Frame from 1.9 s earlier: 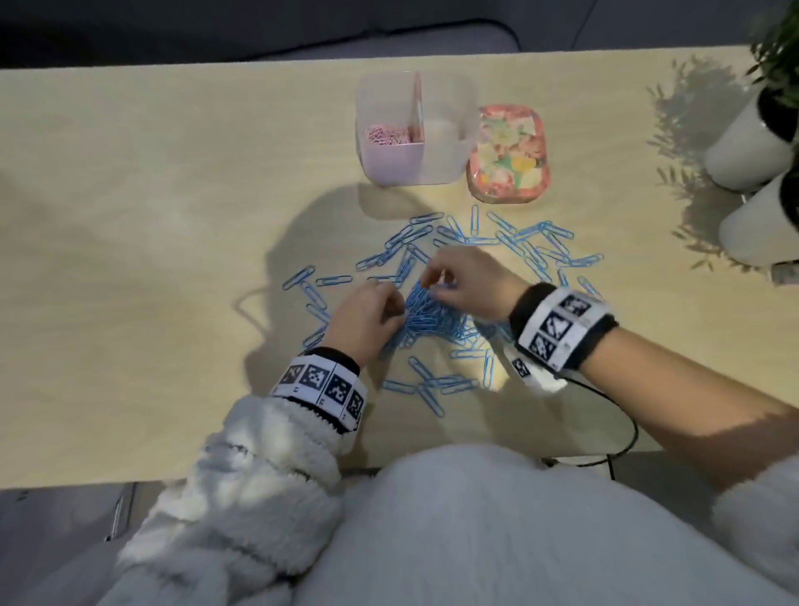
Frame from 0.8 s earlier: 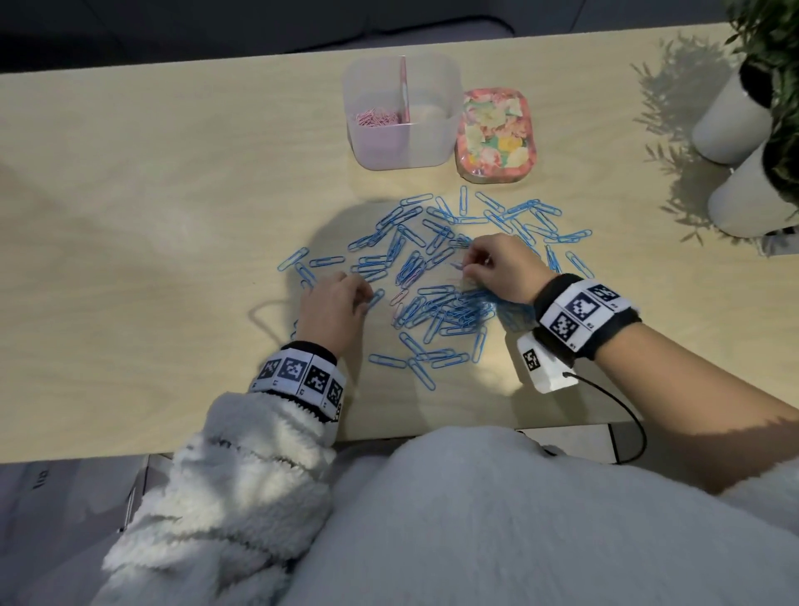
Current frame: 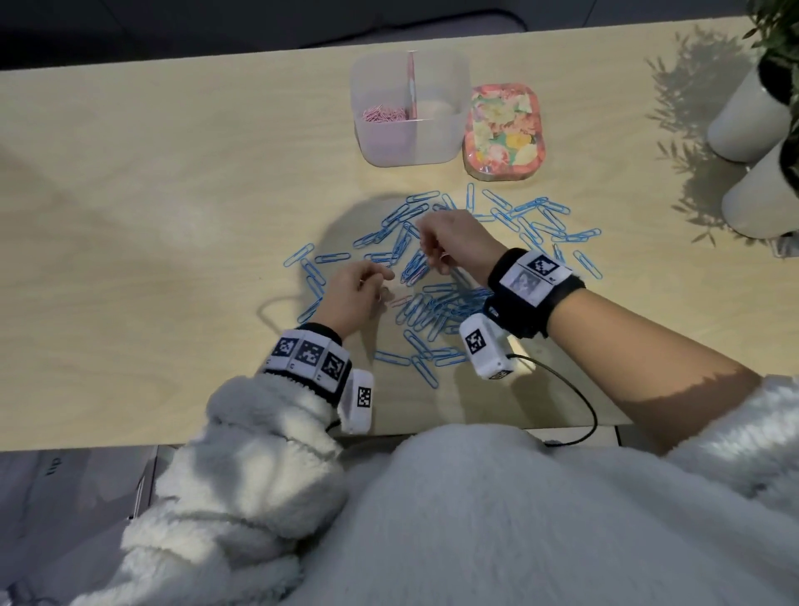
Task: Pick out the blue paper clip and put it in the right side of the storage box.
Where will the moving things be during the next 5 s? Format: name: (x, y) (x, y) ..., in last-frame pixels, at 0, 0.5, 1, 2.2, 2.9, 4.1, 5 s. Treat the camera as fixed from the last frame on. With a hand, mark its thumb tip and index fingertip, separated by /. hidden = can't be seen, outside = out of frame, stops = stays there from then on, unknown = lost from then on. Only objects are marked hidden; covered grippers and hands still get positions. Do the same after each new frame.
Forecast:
pile of blue paper clips: (443, 310) (443, 310) (443, 310) (443, 310) (443, 310) (435, 295) (497, 296)
left hand: (377, 272)/(391, 275) (399, 297)/(395, 296) (386, 253)/(387, 261) (465, 279)/(444, 289) (364, 107)/(377, 102) (361, 312)/(361, 295) (424, 272)/(436, 268)
right hand: (421, 226)/(426, 244) (451, 241)/(450, 243) (423, 281)/(428, 283) (508, 293)/(499, 294) (491, 241)/(482, 242) (454, 291)/(441, 289) (556, 266)/(537, 259)

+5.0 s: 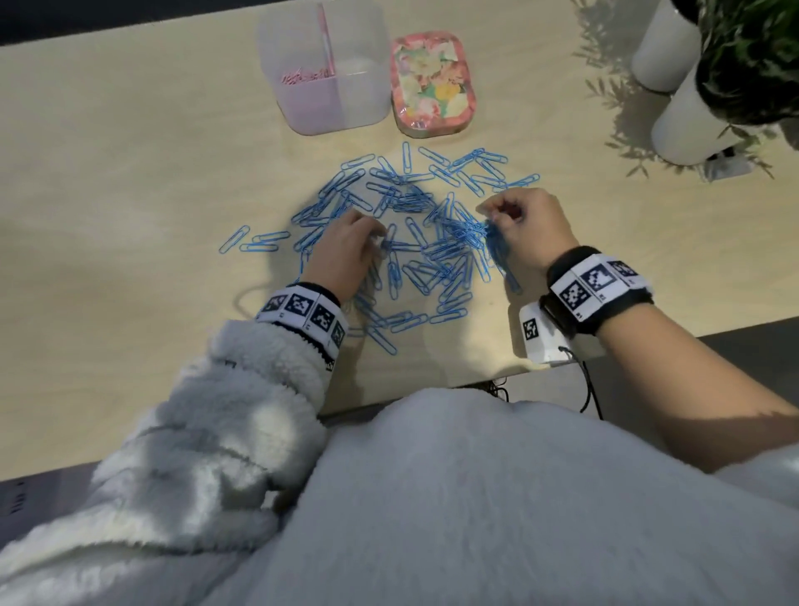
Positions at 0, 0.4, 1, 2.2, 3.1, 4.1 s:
pile of blue paper clips: (437, 250) (440, 238) (419, 246) (416, 257) stops
bunch of blue paper clips: hidden hidden (455, 168) (404, 71) hidden (360, 62)
left hand: (367, 239)/(380, 233) (402, 223)/(407, 188) (378, 220)/(354, 174) (341, 199)/(346, 193) (362, 29)/(356, 27) (392, 203)/(394, 188)
right hand: (499, 216)/(480, 211) (479, 177)/(468, 159) (437, 173)/(458, 176) (398, 59)/(398, 54) (458, 136)/(443, 141) (453, 207)/(425, 175)

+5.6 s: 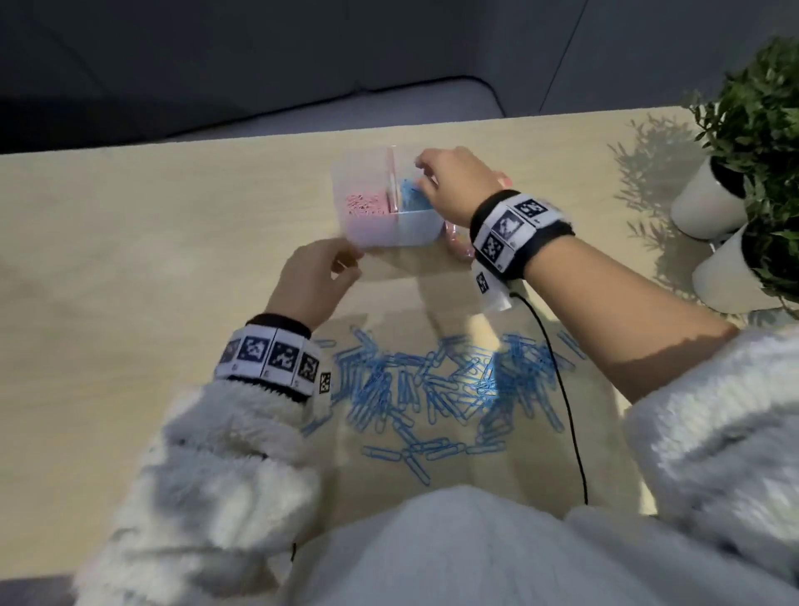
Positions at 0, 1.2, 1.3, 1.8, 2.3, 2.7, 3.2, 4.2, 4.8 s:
bunch of blue paper clips: hidden (378, 371) (387, 364) (418, 178) hidden hidden hidden hidden hidden
bunch of blue paper clips: hidden (303, 350) (303, 350) (303, 350) (305, 350) (307, 350) (309, 350) (344, 351) (363, 348)
bunch of blue paper clips: hidden hidden hidden hidden hidden (378, 401) (357, 409) (428, 237) (423, 197)
left hand: (356, 273)/(359, 261) (345, 383)/(344, 374) (344, 381)/(343, 374) (342, 380)/(346, 373) (400, 205)/(407, 196) (372, 214)/(381, 208) (313, 368)/(298, 339) (330, 357)/(332, 347) (346, 350)/(349, 343)
right hand: (424, 174)/(422, 167) (379, 369)/(381, 360) (390, 361)/(393, 354) (419, 181)/(429, 189) (457, 187)/(434, 185) (476, 278)/(458, 279) (367, 423)/(344, 390) (426, 242)/(426, 240) (430, 180)/(422, 181)

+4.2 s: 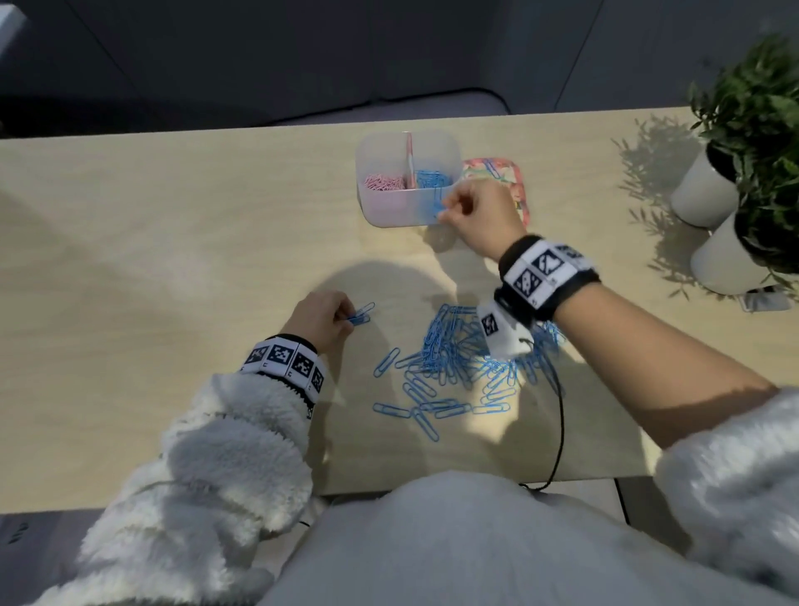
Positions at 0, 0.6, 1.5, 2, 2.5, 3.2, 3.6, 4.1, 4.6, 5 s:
pile of blue paper clips: (459, 352) (459, 352) (496, 342) (508, 345) (485, 351) (454, 349) (454, 349) (454, 349) (483, 352) (440, 374)
bunch of blue paper clips: (361, 315) (379, 312) hidden hidden hidden hidden hidden hidden hidden hidden
bunch of blue paper clips: (443, 207) (439, 174) hidden hidden hidden hidden hidden hidden hidden hidden
bunch of blue paper clips: hidden hidden hidden hidden (508, 329) (462, 155) hidden hidden hidden hidden
bunch of blue paper clips: hidden hidden hidden hidden (475, 326) (431, 283) (429, 181) hidden hidden hidden
left hand: (348, 321)/(350, 313) (363, 314)/(366, 310) (477, 295)/(474, 276) (489, 372)/(487, 314) (463, 322)/(473, 316) (426, 286)/(428, 274) (424, 188)/(428, 172) (466, 233)/(477, 223) (498, 346)/(498, 307) (484, 337)/(486, 312)
right hand: (442, 212)/(441, 211) (446, 158)/(439, 160) (565, 329)/(567, 322) (521, 387)/(546, 343) (512, 334)/(509, 327) (462, 177)/(476, 176) (464, 157)/(456, 154) (525, 348)/(542, 325) (510, 348)/(520, 321) (500, 347)/(494, 323)

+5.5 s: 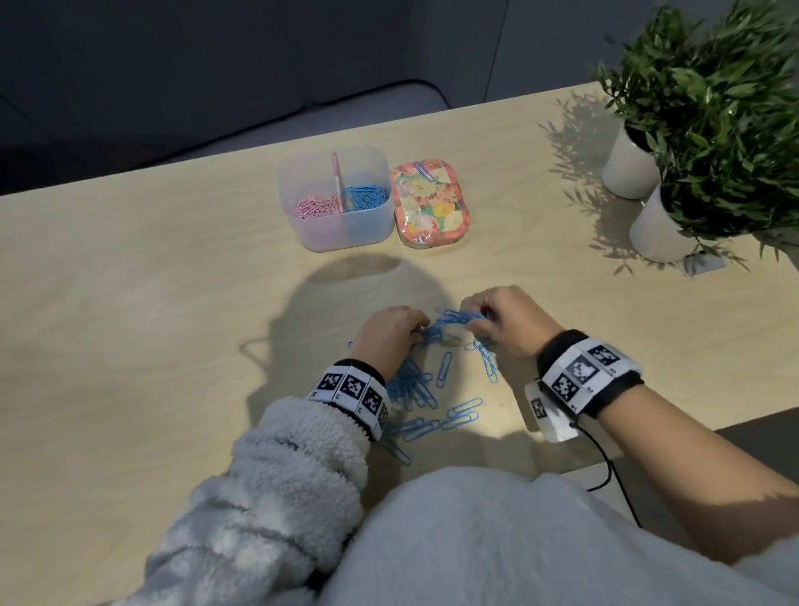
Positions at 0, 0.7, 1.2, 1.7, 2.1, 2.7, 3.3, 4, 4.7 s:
bunch of blue paper clips: (486, 359) (486, 359) (486, 359) (482, 346) (481, 344) (404, 176) hidden hidden hidden
bunch of blue paper clips: hidden (422, 333) (422, 333) (430, 328) (434, 335) (417, 330) (350, 179) hidden hidden
blue paper clip: (424, 171) (424, 171) (424, 171) (424, 171) (424, 171) (424, 170) (423, 169) (390, 147) hidden
left hand: (416, 332)/(425, 320) (374, 269)/(379, 258) (373, 174)/(376, 193) (434, 340)/(421, 323) (427, 334)/(428, 324) (413, 330)/(413, 326) (350, 181)/(350, 174) (318, 261)/(331, 254) (387, 463)/(341, 372)
right hand: (471, 328)/(477, 332) (376, 180)/(365, 171) (485, 286)/(471, 292) (479, 366)/(477, 331) (479, 355)/(479, 352) (394, 194)/(403, 190) (427, 165)/(431, 170) (397, 152)/(385, 143) (455, 438)/(447, 357)

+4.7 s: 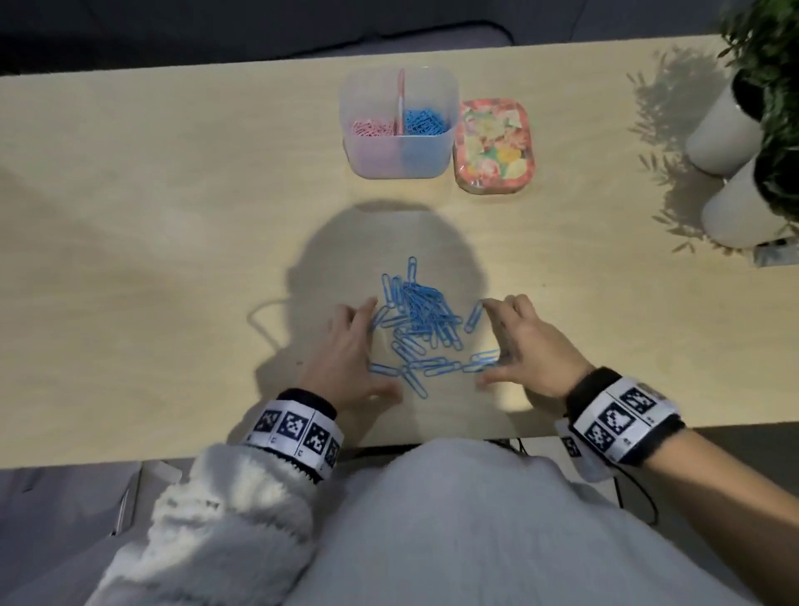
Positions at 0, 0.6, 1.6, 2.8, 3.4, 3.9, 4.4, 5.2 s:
pile of blue paper clips: (422, 315) (424, 318) (427, 295) (427, 295) (429, 284) (422, 278) stops
bunch of blue paper clips: hidden hidden hidden (458, 326) (459, 313) (451, 318) (441, 92) hidden
left hand: (405, 391)/(374, 299) (399, 369)/(390, 320) (382, 305)/(388, 300) (408, 267)/(401, 266) (437, 320)/(434, 299) (414, 334)/(420, 322) (395, 267)/(395, 260) (431, 175)/(429, 162)
right hand: (475, 382)/(480, 305) (425, 381)/(450, 310) (469, 234)/(463, 227) (473, 325)/(496, 312) (456, 321)/(454, 307) (464, 323)/(464, 321) (434, 107)/(450, 96) (471, 304)/(463, 266)

